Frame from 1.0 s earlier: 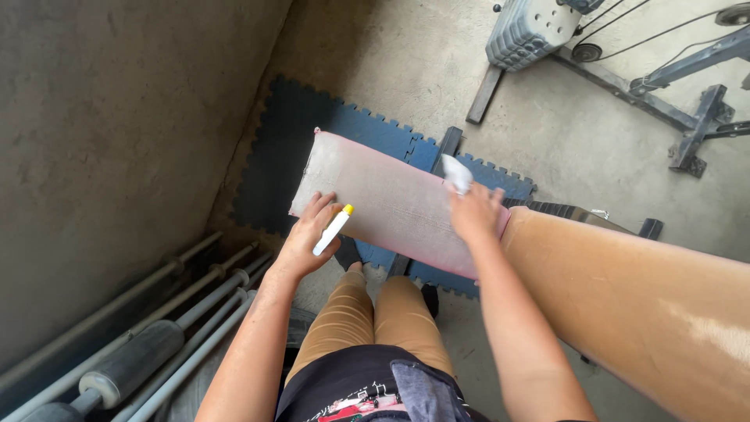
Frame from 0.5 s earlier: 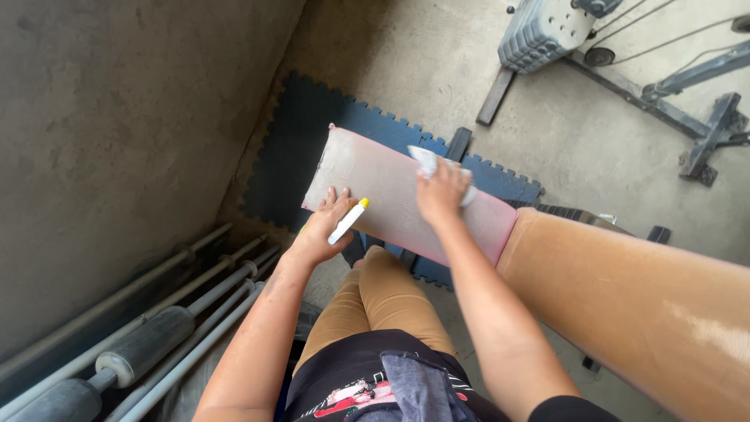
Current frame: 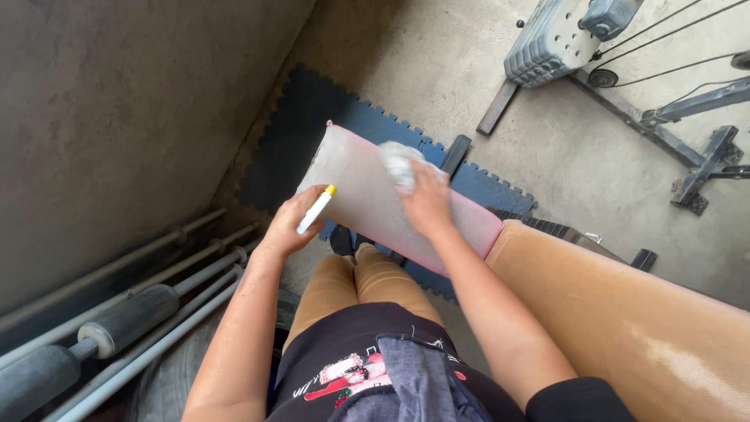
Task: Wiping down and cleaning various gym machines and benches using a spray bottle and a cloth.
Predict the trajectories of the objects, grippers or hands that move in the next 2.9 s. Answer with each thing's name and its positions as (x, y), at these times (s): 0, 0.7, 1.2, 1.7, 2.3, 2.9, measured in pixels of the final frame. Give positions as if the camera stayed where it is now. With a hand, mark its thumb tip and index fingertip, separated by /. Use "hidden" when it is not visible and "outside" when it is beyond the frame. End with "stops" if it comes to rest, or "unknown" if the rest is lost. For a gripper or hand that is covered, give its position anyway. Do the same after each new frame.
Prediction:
spray bottle with white head and yellow nozzle: (315, 210) (278, 182) (287, 142) (330, 149) (387, 178) (385, 166)
white cleaning cloth: (404, 166) (421, 172) (337, 159) (479, 242) (479, 239) (366, 210)
left hand: (320, 224)/(329, 190) (285, 193)/(295, 157) (281, 156)/(310, 131) (333, 161)/(363, 143) (388, 190)/(422, 179) (380, 178)/(413, 179)
right hand: (400, 188)/(411, 164) (407, 167)/(419, 166) (311, 189)/(317, 152) (455, 243)/(484, 240) (450, 233)/(475, 235) (331, 185)/(355, 195)

